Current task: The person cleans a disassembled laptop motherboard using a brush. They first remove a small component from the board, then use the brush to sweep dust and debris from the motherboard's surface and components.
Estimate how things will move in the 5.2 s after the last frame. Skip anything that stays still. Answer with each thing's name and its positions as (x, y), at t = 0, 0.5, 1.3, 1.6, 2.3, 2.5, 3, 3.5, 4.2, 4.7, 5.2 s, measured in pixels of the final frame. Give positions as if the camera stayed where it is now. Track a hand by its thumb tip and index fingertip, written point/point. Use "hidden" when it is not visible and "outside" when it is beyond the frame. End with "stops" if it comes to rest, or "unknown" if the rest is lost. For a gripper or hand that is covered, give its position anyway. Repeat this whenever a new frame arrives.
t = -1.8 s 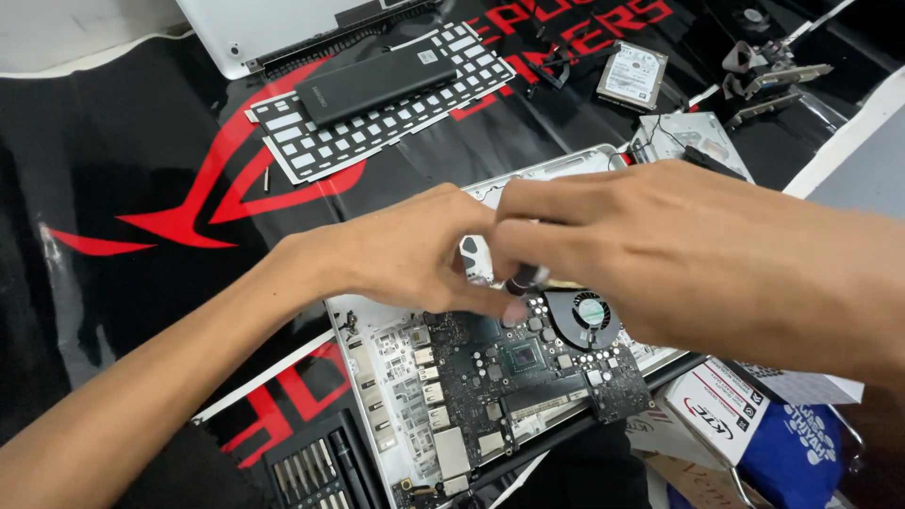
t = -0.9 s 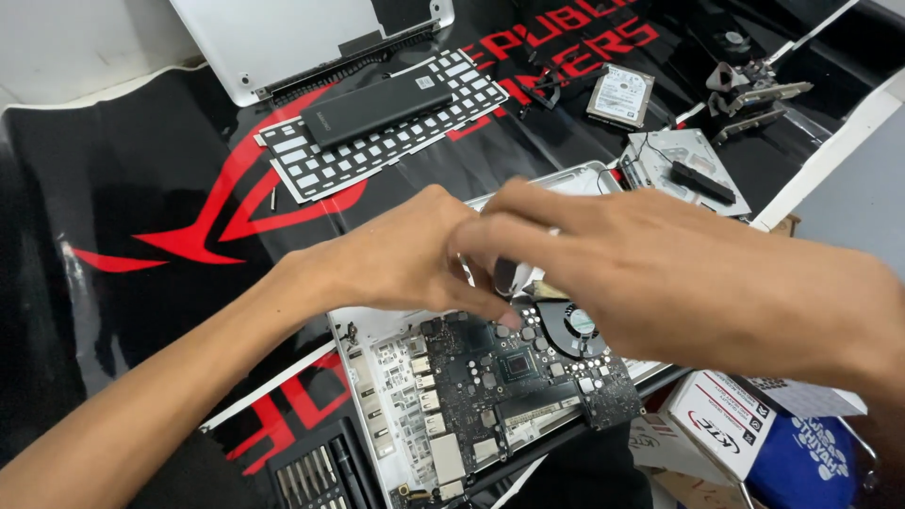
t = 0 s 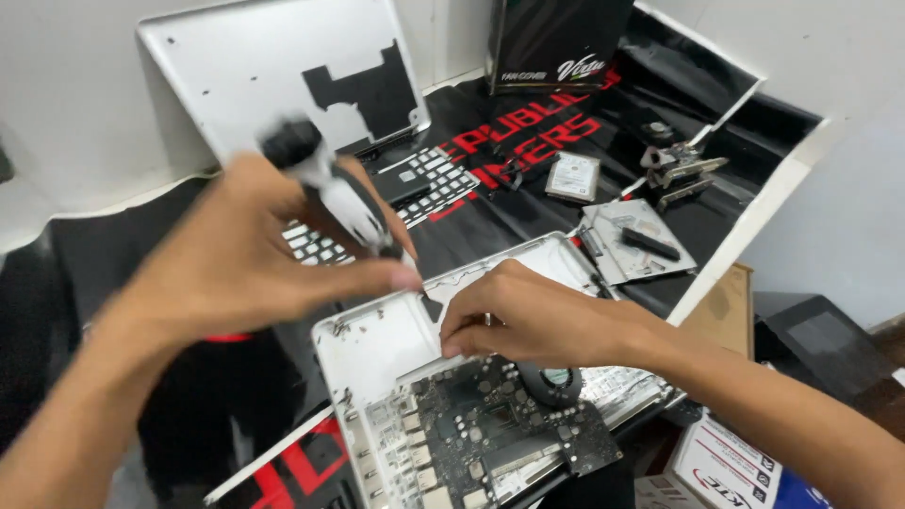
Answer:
black and white screwdriver: (346, 202) (216, 191) (224, 221) (156, 179) (174, 217) stops
wooden-handled paintbrush: hidden hidden (573, 341) (573, 341) (573, 341) (573, 341) (573, 341) (573, 341) (573, 341) (559, 301) (595, 380)
left hand: (419, 279)/(407, 250) (288, 256)/(205, 252) (200, 262)/(170, 255) (110, 208)/(99, 192) (145, 229)/(124, 214) (149, 231)/(124, 214) (136, 235)/(128, 218) (139, 233)/(144, 229) (170, 230)/(153, 234) (176, 219)/(147, 209) (394, 364)/(377, 362)
right hand: (451, 347)/(452, 351) (383, 341)/(394, 354) (663, 244)/(623, 231) (729, 159)/(701, 130) (727, 169)/(724, 140) (728, 173)/(725, 144) (751, 170)/(748, 144) (750, 183)/(751, 146) (616, 266)/(609, 241) (579, 321)/(572, 305) (626, 396)/(607, 367)

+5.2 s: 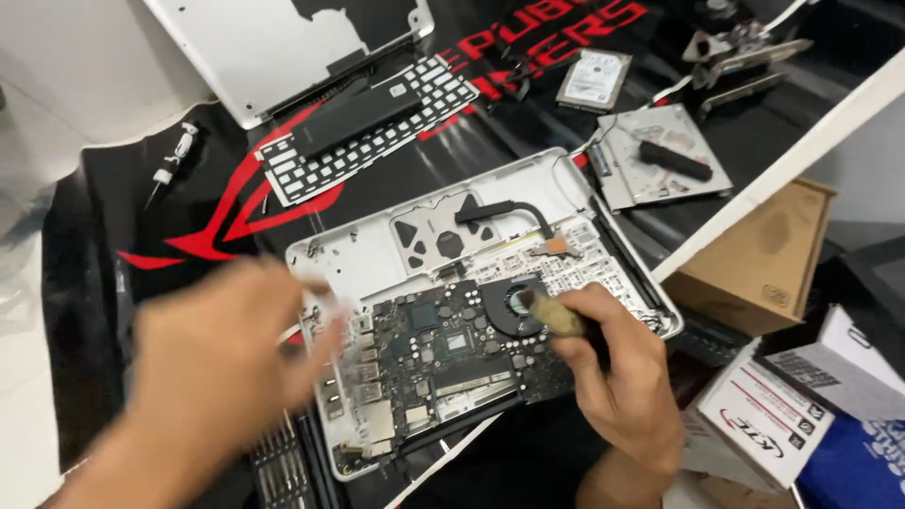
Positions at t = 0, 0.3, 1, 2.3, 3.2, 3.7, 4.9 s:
wooden-handled paintbrush: (559, 317) (576, 359) (585, 366) (569, 359) (445, 400) (447, 395) (534, 374)
laptop motherboard with fan: (460, 349) (460, 349) (465, 342) (454, 308) (460, 300) (463, 300) (454, 306)
left hand: (327, 294)/(311, 292) (371, 377)/(352, 367) (373, 383)/(362, 363) (365, 389)/(357, 320) (384, 383)/(362, 313) (384, 383)/(367, 314) (376, 398)/(365, 314)
right hand: (564, 336)/(554, 304) (556, 347)/(550, 330) (529, 400)/(542, 329) (529, 335)/(526, 306) (392, 416)/(397, 357) (384, 388)/(385, 358) (472, 350)/(477, 321)

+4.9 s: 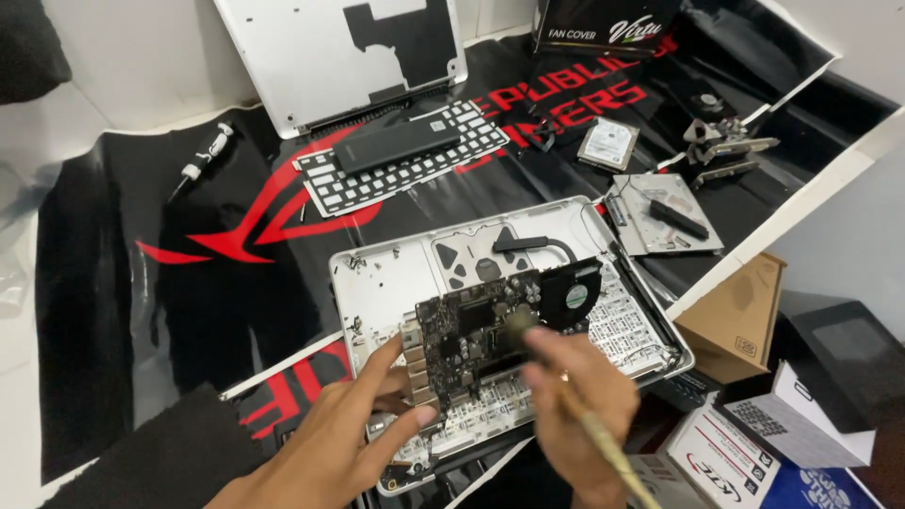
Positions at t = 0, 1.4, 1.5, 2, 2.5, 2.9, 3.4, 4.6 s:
wooden-handled paintbrush: (573, 403) (516, 407) (513, 409) (605, 428) (457, 231) (384, 185) (334, 129) (584, 383)
small black chip cover: (475, 315) (481, 322) (483, 324) (512, 361) (399, 236) (375, 223) (339, 236) (339, 236)
right hand: (532, 373)/(537, 346) (495, 334)/(489, 296) (490, 333)/(489, 300) (523, 358)/(533, 354) (483, 240)/(420, 212) (397, 211)/(393, 216) (320, 168)/(343, 188) (564, 384)/(559, 353)

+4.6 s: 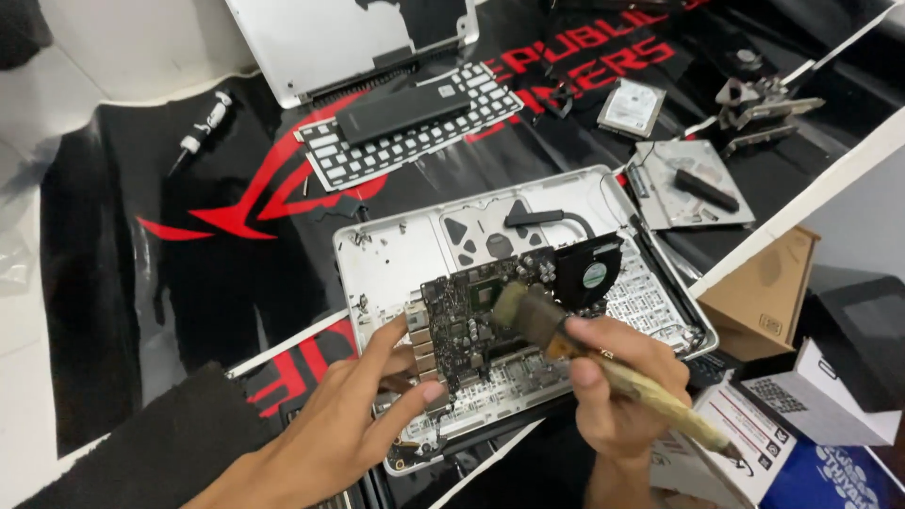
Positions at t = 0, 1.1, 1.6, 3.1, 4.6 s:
wooden-handled paintbrush: (601, 362) (559, 413) (554, 401) (661, 390) (680, 399)
left hand: (434, 392)/(414, 316) (438, 411)/(420, 320) (439, 413)/(417, 312) (437, 414)/(410, 314) (430, 421)/(401, 307)
right hand: (579, 363)/(575, 330) (514, 404)/(512, 395) (522, 406)/(519, 387) (625, 382)/(640, 366) (636, 386)/(628, 389)

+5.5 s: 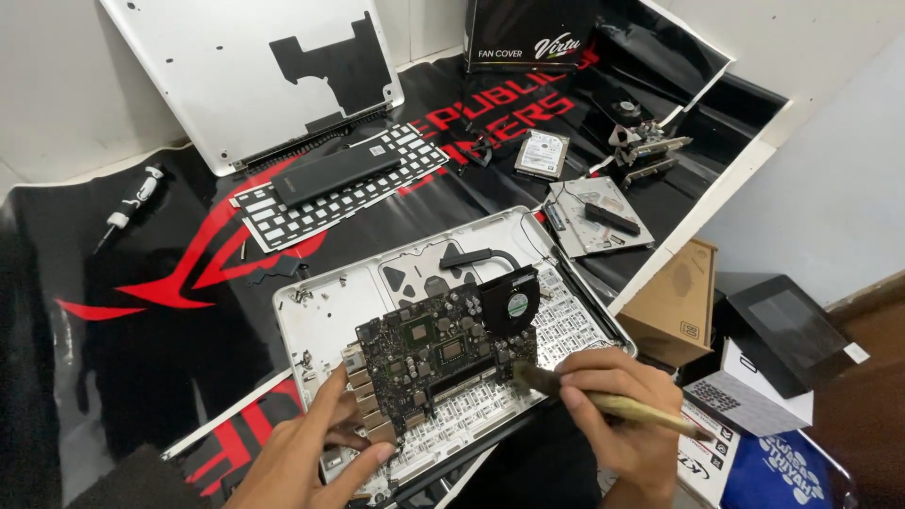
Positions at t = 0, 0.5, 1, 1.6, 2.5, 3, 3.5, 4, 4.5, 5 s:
wooden-handled paintbrush: (601, 402) (601, 395) (531, 444) (464, 450) (487, 459) (475, 457) (474, 456) (484, 444) (482, 458) (481, 458)
left hand: (389, 455)/(347, 352) (389, 452)/(347, 350) (391, 455)/(350, 353) (390, 459)/(364, 353) (377, 442)/(356, 360) (378, 440)/(353, 351) (384, 450)/(350, 346) stops
right hand: (566, 382)/(563, 386) (565, 384)/(566, 369) (497, 437)/(494, 417) (441, 451)/(437, 422) (469, 485)/(452, 439) (445, 480)/(439, 436) (446, 462)/(438, 435) (463, 463)/(454, 428) (449, 460)/(446, 431) (450, 457)/(452, 432)

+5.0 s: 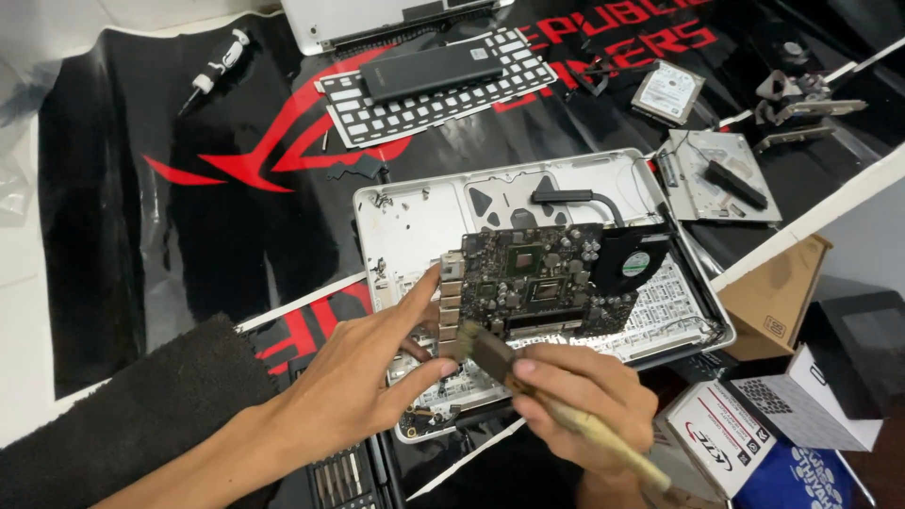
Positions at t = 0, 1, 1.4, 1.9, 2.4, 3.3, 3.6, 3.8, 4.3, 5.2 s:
wooden-handled paintbrush: (554, 403) (634, 334) (654, 330) (624, 352) (568, 366) (584, 371) (600, 355) (672, 346) (711, 347) (684, 358)
right hand: (520, 393)/(527, 369) (568, 339)/(594, 284) (600, 323)/(625, 277) (564, 354)/(568, 302) (516, 347)/(522, 326) (532, 341)/(538, 316) (558, 324)/(572, 297) (632, 310)/(650, 284) (677, 314)/(698, 293) (639, 322)/(641, 302)

